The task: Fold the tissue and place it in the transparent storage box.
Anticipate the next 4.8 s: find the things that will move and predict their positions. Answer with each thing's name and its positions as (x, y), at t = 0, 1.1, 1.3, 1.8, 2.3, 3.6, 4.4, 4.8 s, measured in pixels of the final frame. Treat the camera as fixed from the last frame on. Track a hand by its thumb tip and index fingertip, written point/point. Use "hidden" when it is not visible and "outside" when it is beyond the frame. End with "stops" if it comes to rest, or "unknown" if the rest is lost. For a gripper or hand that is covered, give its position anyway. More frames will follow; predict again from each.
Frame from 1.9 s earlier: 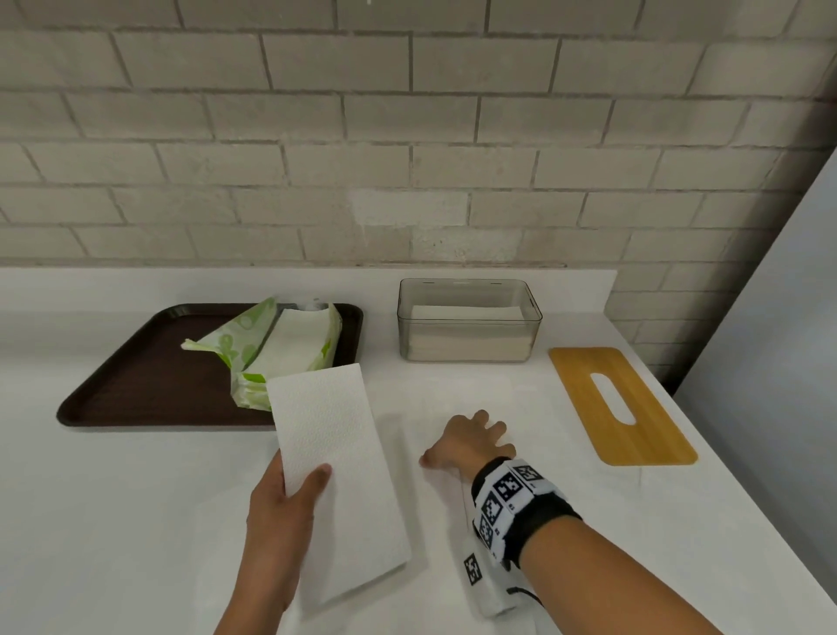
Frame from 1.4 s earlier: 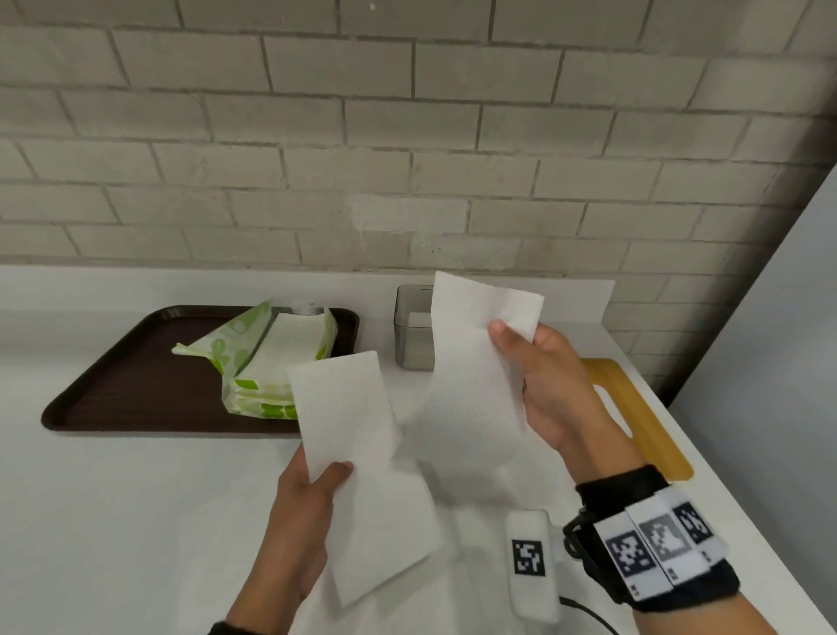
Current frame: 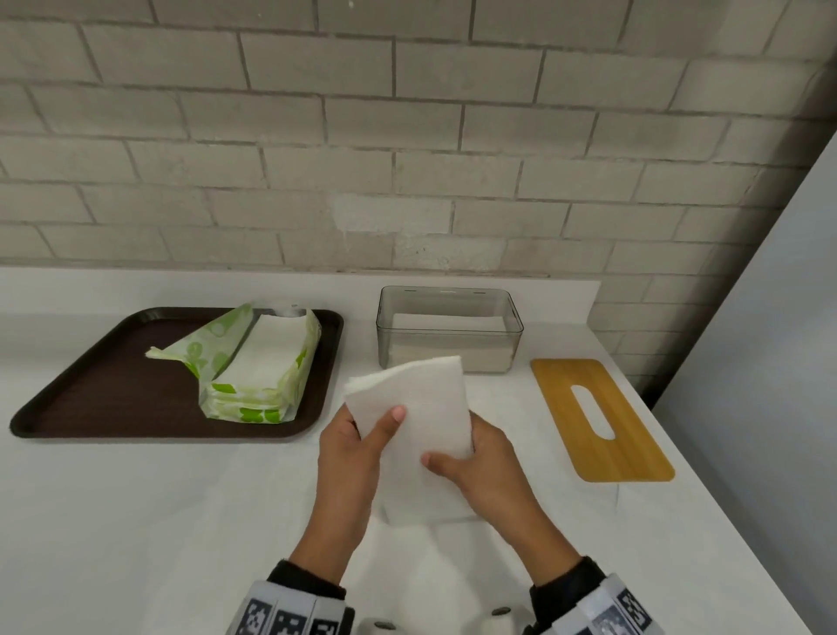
stack of folded white tissues: (418, 439) (427, 470) (427, 466) (446, 425) (426, 422) (403, 437) (266, 513) (262, 518)
left hand: (405, 406)/(394, 384) (355, 475)/(361, 440) (360, 462)/(359, 443) (431, 407)/(426, 384) (399, 440)/(403, 398) (397, 408)/(392, 390) (259, 479)/(257, 484) (257, 479)/(250, 482)
right hand: (420, 450)/(430, 409) (479, 480)/(483, 440) (488, 453)/(489, 433) (460, 396)/(471, 352) (441, 433)/(450, 400) (423, 408)/(418, 373) (356, 432)/(390, 429) (391, 438)/(406, 435)

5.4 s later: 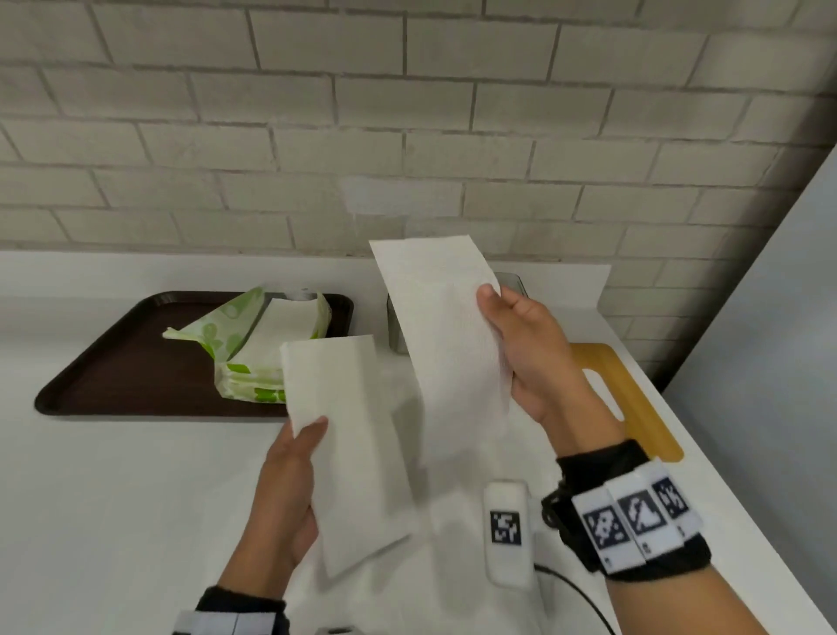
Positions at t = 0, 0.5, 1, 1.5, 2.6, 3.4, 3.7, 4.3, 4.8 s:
stack of folded white tissues: (348, 452) (430, 446) (448, 412) (442, 411) (442, 435) (446, 387) (468, 382) (645, 363) (622, 329)
stack of folded white tissues: hidden hidden hidden hidden hidden hidden hidden (493, 516) (524, 493)
left hand: (326, 413)/(331, 391) (426, 405)/(426, 379) (446, 398)/(426, 367) (370, 405)/(357, 380) (396, 482)/(393, 454) (419, 390)/(421, 358) (424, 416)/(438, 389) (445, 519)/(463, 496) (494, 463)/(489, 452)
right hand: (478, 286)/(455, 289) (448, 394)/(461, 380) (451, 401)/(475, 370) (502, 415)/(512, 404) (502, 392)/(501, 375) (458, 383)/(465, 353) (481, 382)/(478, 359) (648, 366)/(653, 346) (631, 347)/(629, 318)

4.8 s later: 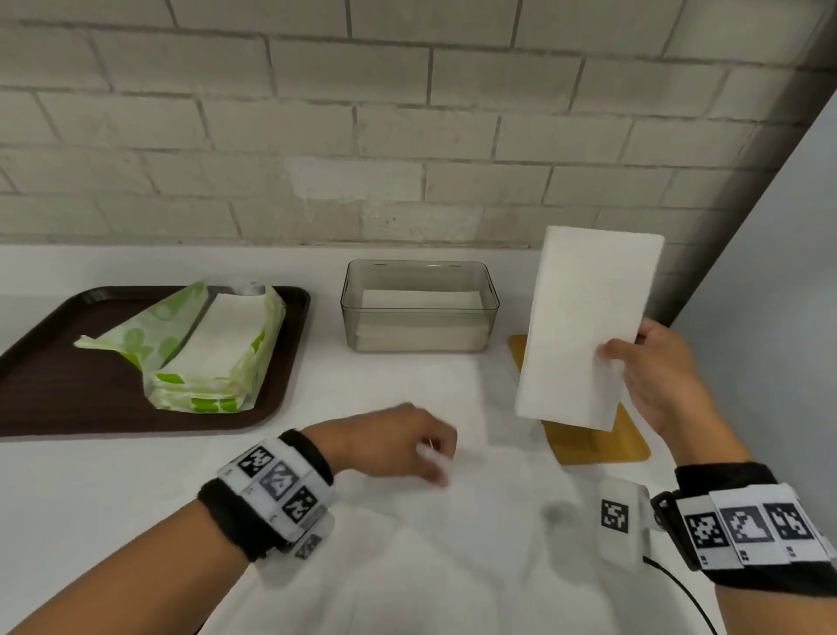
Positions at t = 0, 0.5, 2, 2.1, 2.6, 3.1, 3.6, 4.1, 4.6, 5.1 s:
stack of folded white tissues: (587, 327) (420, 253) (415, 307) stops
stack of folded white tissues: (481, 511) (345, 467) (351, 491) (348, 486) (360, 517) (209, 578) (187, 623) (207, 576) (358, 521) (320, 542)
folded white tissue: hidden hidden (455, 459) (444, 434) (379, 505) hidden hidden hidden hidden hidden
folded white tissue: hidden hidden hidden hidden hidden (367, 513) (367, 513) (285, 392) (367, 533) hidden
left hand: (449, 479)/(444, 467) (333, 449)/(335, 446) (326, 472)/(338, 456) (319, 470)/(328, 441) (313, 437)/(347, 431) (177, 520)/(193, 496) (156, 565)/(178, 544) (147, 504)/(178, 496) (285, 439)/(336, 436) (304, 518)/(315, 475)
right hand: (596, 348)/(595, 316) (442, 234)/(419, 227) (437, 429)/(456, 400) (437, 398)/(438, 379) (364, 400)/(385, 430) (382, 397)/(377, 387) (314, 460)/(343, 422) (351, 336)/(347, 324) (388, 345)/(382, 363) (449, 407)/(447, 410)

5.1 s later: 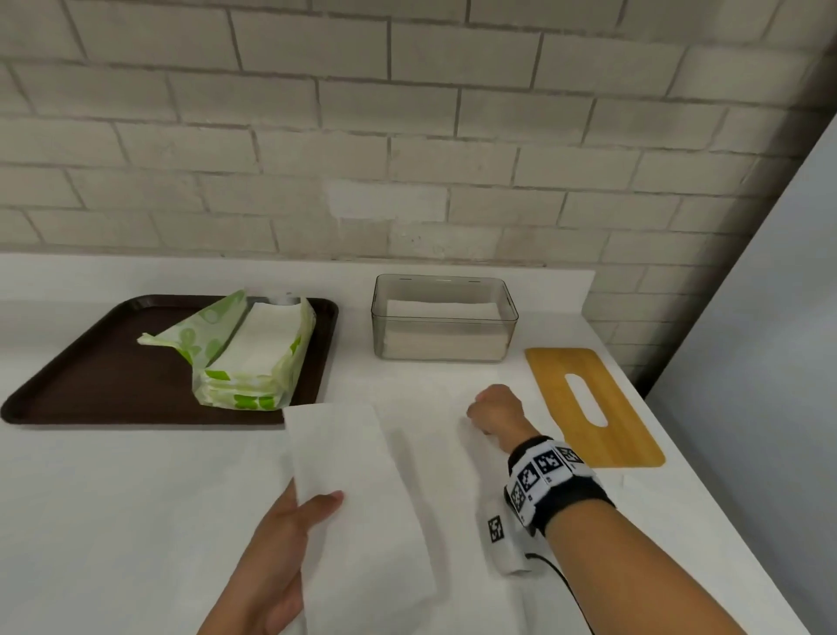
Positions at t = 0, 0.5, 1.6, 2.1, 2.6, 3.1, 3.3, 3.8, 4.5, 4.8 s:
stack of folded white tissues: (360, 521) (325, 529) (356, 482) (418, 427) (424, 443) (418, 432) (411, 459) (427, 443) (417, 433) (410, 424)
folded white tissue: (445, 452) (445, 452) (432, 396) (435, 430) hidden hidden hidden hidden hidden hidden
left hand: (346, 498)/(354, 461) (309, 512)/(317, 477) (319, 423)/(352, 429) (401, 412)/(403, 388) (421, 401)/(403, 375) (342, 440)/(342, 416) (344, 467)/(345, 435) (401, 503)/(401, 464) (406, 426)/(395, 402) (396, 404)/(396, 390)
right hand: (471, 410)/(469, 413) (427, 427)/(448, 414) (423, 353)/(412, 376) (426, 423)/(421, 404) (428, 426)/(454, 386) (487, 433)/(496, 407) (472, 468)/(480, 431) (469, 401)/(466, 387) (416, 428)/(436, 394) (508, 462)/(499, 421)

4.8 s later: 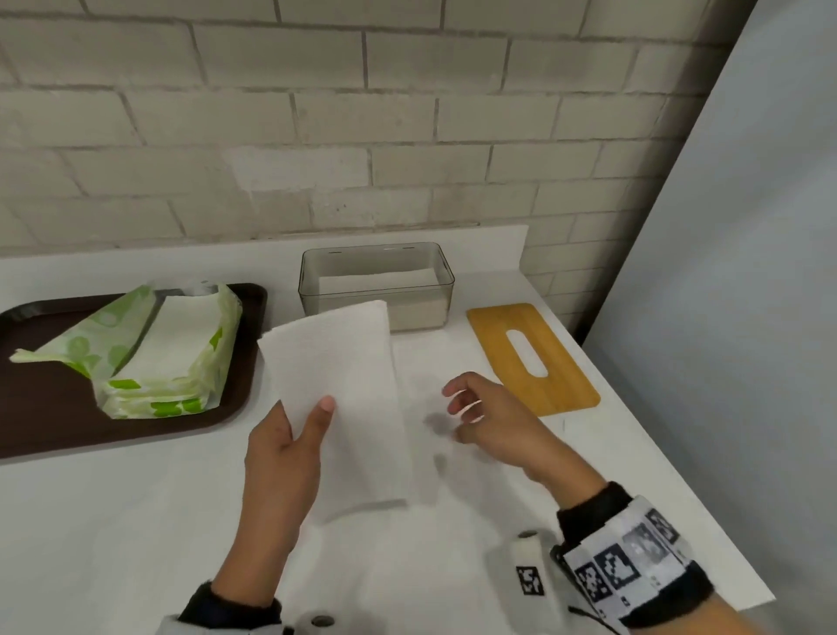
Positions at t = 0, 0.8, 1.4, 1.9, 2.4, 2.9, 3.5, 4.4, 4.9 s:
stack of folded white tissues: (343, 410) (352, 429) (363, 461) (357, 419) (397, 407) (427, 439) (406, 423) (337, 384) (339, 441)
folded white tissue: (481, 484) (520, 426) (369, 461) hidden hidden hidden hidden hidden hidden
folded white tissue: hidden hidden hidden hidden (618, 510) (618, 510) (504, 371) hidden hidden
left hand: (325, 390)/(322, 376) (327, 391)/(336, 379) (337, 417)/(338, 386) (338, 419)/(322, 378) (380, 399)/(377, 380) (410, 402)/(409, 386) (373, 392)/(389, 366) (319, 396)/(293, 361) (288, 412)/(279, 385)
right hand: (453, 429)/(441, 390) (532, 357)/(513, 341) (367, 371)/(384, 346) (370, 403)/(392, 369) (420, 438)/(419, 385) (606, 474)/(616, 427) (524, 301)/(498, 312) (358, 370)/(362, 335) (383, 491)/(372, 455)

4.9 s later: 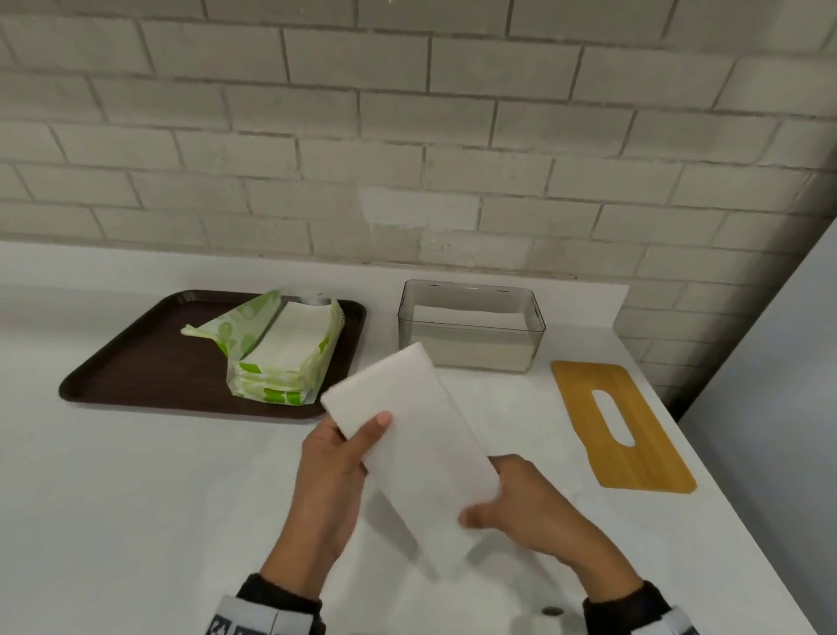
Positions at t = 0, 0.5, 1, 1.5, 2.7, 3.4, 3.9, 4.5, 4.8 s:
stack of folded white tissues: (421, 456) (452, 469) (457, 458) (474, 432) (461, 474) (464, 477) (437, 431) (423, 437) (442, 470)
folded white tissue: hidden hidden hidden hidden (604, 600) (475, 473) hidden hidden hidden
left hand: (386, 417)/(380, 392) (370, 466)/(379, 444) (383, 471)/(388, 459) (472, 424)/(456, 372) (446, 444)/(451, 423) (423, 406)/(445, 412) (411, 425)/(413, 387) (366, 412)/(353, 392) (367, 466)/(379, 435)
right hand: (452, 515)/(446, 478) (513, 481)/(511, 454) (520, 439)/(525, 414) (489, 394)/(493, 376) (625, 560)/(638, 529) (509, 365)/(506, 361) (458, 409)/(457, 383) (489, 478)/(490, 461) (509, 469)/(510, 442)

